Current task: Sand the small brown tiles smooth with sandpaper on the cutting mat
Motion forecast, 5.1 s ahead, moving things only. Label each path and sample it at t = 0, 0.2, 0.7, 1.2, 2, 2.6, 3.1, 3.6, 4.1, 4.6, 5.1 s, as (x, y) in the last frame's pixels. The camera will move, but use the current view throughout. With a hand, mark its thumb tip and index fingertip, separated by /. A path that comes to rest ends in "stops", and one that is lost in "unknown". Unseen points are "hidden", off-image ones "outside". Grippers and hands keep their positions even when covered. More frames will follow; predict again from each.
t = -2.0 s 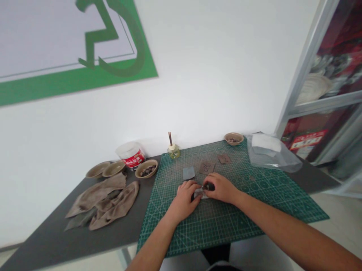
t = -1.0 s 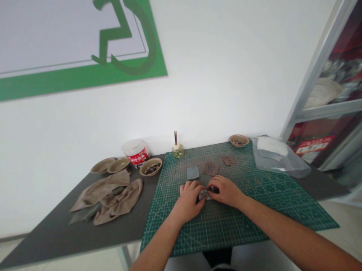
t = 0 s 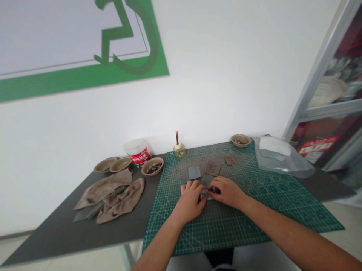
right hand: (211, 194)/(210, 192) (210, 194)/(210, 192) (210, 194)/(210, 191) (211, 194)/(210, 191) (211, 194)/(210, 192) (211, 194)/(210, 192) (213, 196)/(213, 195) stops

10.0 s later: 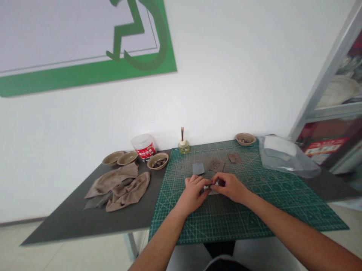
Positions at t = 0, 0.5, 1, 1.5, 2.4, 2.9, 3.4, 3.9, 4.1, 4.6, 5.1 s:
small grey sandpaper piece: (213, 189) (210, 189) (216, 178) (217, 178) (209, 153) (210, 156) (208, 161) (207, 162) stops
small dark brown tile: (207, 185) (198, 180) (195, 181) (198, 178) (197, 157) (196, 162) (197, 162) (197, 164) stops
left hand: (209, 192)/(213, 187) (200, 185)/(201, 182) (198, 183)/(198, 181) (200, 182)/(203, 176) (200, 158)/(197, 157) (203, 164)/(199, 164) (203, 166)/(201, 164) (203, 166)/(201, 164) stops
right hand: (212, 188)/(213, 186) (212, 196)/(210, 183) (216, 183)/(215, 176) (216, 184)/(214, 176) (205, 158)/(207, 158) (206, 160)/(208, 161) (204, 168)/(205, 166) (206, 166)/(203, 168) stops

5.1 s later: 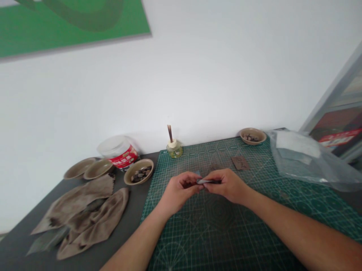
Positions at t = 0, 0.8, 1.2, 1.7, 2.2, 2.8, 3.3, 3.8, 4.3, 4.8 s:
small dark brown tile: (192, 183) (192, 184) (191, 179) (190, 179) (190, 179) (193, 173) (195, 178) (193, 179) stops
left hand: (202, 188)/(201, 181) (203, 189)/(200, 184) (199, 183)/(195, 181) (197, 181)/(193, 181) (198, 182)/(194, 182) (198, 181)/(196, 175) (200, 182)/(198, 183) stops
right hand: (205, 189)/(199, 188) (206, 187)/(202, 189) (205, 184)/(198, 180) (204, 184)/(195, 176) (204, 183)/(195, 176) (205, 179)/(200, 171) (206, 179)/(200, 172) (206, 182)/(198, 174) (204, 183)/(197, 176) (204, 184)/(195, 175)

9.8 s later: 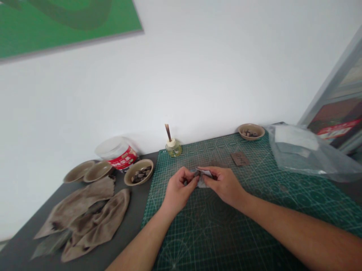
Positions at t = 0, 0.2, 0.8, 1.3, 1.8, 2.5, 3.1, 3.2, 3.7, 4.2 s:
small grey sandpaper piece: (205, 174) (203, 176) (199, 176) (204, 177) (213, 194) (223, 206) (227, 209) (230, 213) (225, 209) (224, 210)
small dark brown tile: (193, 175) (193, 177) (191, 178) (192, 178) (190, 178) (205, 207) (211, 210) (213, 211) (220, 213) (220, 215)
left hand: (199, 178)/(193, 182) (198, 178)/(192, 183) (196, 180)/(192, 184) (196, 180)/(190, 183) (197, 180)/(192, 180) (217, 216)/(213, 202) (219, 219)/(217, 209) (223, 218)/(219, 213) (228, 224)/(225, 212) (226, 222)/(221, 215)
right hand: (204, 177)/(197, 168) (206, 178)/(196, 170) (205, 183)/(193, 174) (205, 181)/(197, 174) (213, 196)/(209, 191) (223, 218)/(217, 193) (224, 219)/(217, 201) (226, 222)/(218, 207) (229, 209)/(226, 208) (229, 216)/(225, 214)

